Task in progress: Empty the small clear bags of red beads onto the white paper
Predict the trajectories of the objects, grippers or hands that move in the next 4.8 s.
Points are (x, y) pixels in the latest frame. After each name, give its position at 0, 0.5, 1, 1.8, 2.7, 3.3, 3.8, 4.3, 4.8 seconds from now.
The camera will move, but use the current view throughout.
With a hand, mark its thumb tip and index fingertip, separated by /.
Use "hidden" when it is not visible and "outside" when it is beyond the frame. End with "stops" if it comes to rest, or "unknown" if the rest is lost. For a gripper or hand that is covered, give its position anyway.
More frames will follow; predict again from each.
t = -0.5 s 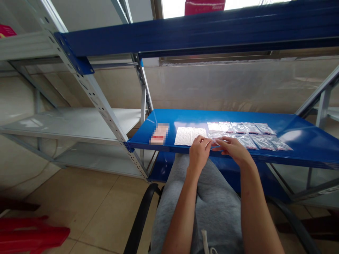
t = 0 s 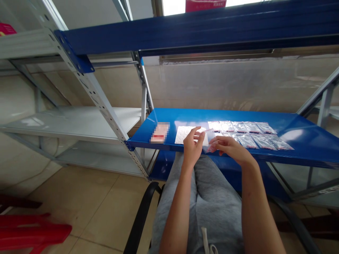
small clear bag of red beads: (209, 140) (209, 139) (206, 142) (207, 142) (202, 139) (198, 138) (194, 141) (194, 138) (185, 123)
left hand: (204, 133)/(203, 129) (203, 137)/(203, 139) (211, 140)/(206, 140) (210, 140)/(207, 141) (201, 138)/(204, 141) (192, 138)/(198, 137) (192, 139)/(197, 136) (191, 134)/(193, 132) (176, 128)/(178, 123)
right hand: (212, 146)/(210, 146) (214, 134)/(218, 133) (205, 136)/(206, 139) (207, 137)/(207, 140) (203, 138)/(204, 142) (203, 138)/(206, 145) (198, 140)/(201, 146) (200, 139)/(199, 139) (193, 123)/(196, 124)

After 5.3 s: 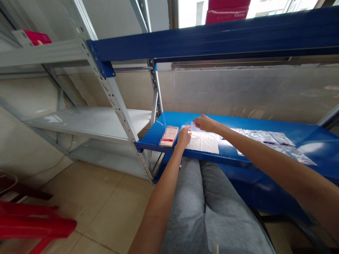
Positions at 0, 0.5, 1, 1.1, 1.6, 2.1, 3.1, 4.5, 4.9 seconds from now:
small clear bag of red beads: (195, 129) (195, 127) (195, 127) (195, 127) (197, 125) (205, 123) (196, 123) (194, 126) (194, 126)
small clear bag of red beads: (225, 136) (225, 136) (225, 136) (225, 136) (225, 136) (225, 136) (225, 136) (225, 136) (245, 133)
left hand: (190, 133)/(192, 127) (189, 134)/(192, 131) (188, 133)/(191, 128) (188, 133)/(191, 129) (188, 136)/(190, 131) (201, 130)/(200, 129) (193, 125)/(193, 122) (229, 139)/(227, 138) (227, 135)/(229, 138)
right hand: (197, 125)/(196, 128) (195, 129)/(195, 126) (199, 130)/(197, 127) (199, 130)/(197, 126) (201, 128)/(200, 125) (204, 126)/(207, 126) (197, 126)/(197, 123) (237, 140)/(234, 137) (235, 139)/(235, 140)

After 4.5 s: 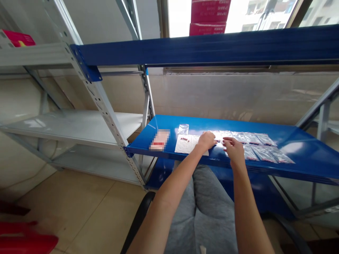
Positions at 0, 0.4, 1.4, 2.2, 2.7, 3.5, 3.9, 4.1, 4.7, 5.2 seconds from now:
small clear bag of red beads: (219, 135) (221, 137) (202, 146) (196, 147) (200, 151) (205, 154) (205, 155) (205, 155) (200, 150) (196, 151)
left hand: (217, 142)/(216, 141) (216, 138)/(217, 141) (200, 146)/(200, 142) (199, 141)/(198, 143) (204, 147)/(204, 148) (207, 150)/(208, 153) (204, 151)/(206, 156) (204, 152)/(206, 157) (196, 150)/(199, 149) (195, 149)/(197, 146)
right hand: (224, 142)/(221, 140) (222, 142)/(222, 143) (209, 146)/(208, 144) (200, 140)/(200, 143) (203, 144)/(201, 147) (209, 149)/(207, 155) (209, 150)/(209, 156) (209, 150)/(209, 157) (206, 148)/(207, 154) (203, 148)/(203, 155)

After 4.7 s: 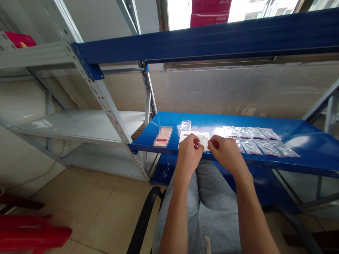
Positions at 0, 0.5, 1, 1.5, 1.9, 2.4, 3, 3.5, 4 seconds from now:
small clear bag of red beads: (204, 143) (202, 144) (197, 141) (196, 142) (195, 127) (188, 126) stops
left hand: (200, 145)/(202, 144) (199, 145)/(201, 141) (193, 142)/(189, 139) (190, 141)/(187, 138) (184, 133)/(188, 127) (181, 128)/(185, 123) (183, 130)/(186, 126) stops
right hand: (210, 143)/(210, 148) (206, 143)/(207, 150) (204, 141)/(203, 140) (201, 145)/(203, 144) (198, 129)/(201, 129) (194, 120)/(192, 123) (190, 124)/(189, 123) (191, 125)/(191, 124) (192, 122)/(191, 122)

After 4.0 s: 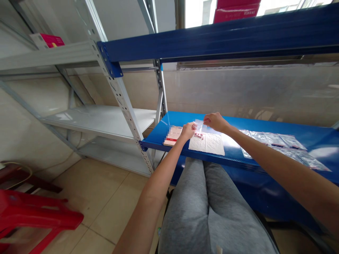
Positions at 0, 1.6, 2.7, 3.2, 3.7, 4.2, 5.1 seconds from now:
small clear bag of red beads: (201, 127) (206, 122) (211, 125) stops
left hand: (193, 131)/(197, 127) (185, 137)/(190, 135) (210, 133)/(215, 131) (208, 136)/(214, 135) (207, 134)/(214, 134) (193, 127)/(198, 124) (210, 127)/(214, 126)
right hand: (205, 122)/(204, 123) (209, 124)/(212, 121) (213, 125)/(213, 124) (214, 128)/(215, 124) (213, 128)/(217, 127) (211, 128)/(212, 128) (237, 135)/(235, 133)

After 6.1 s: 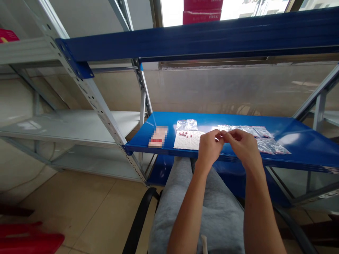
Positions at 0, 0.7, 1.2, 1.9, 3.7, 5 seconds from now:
small clear bag of red beads: (222, 138) (207, 145) (204, 146) (197, 143) (182, 129) (182, 127)
left hand: (225, 136)/(227, 138) (204, 140)/(208, 144) (200, 144)/(208, 143) (193, 144)/(193, 138) (181, 138)/(179, 129) (178, 138)/(181, 131)
right hand: (223, 131)/(225, 138) (209, 141)/(210, 146) (206, 140)/(211, 149) (204, 146)/(203, 142) unknown

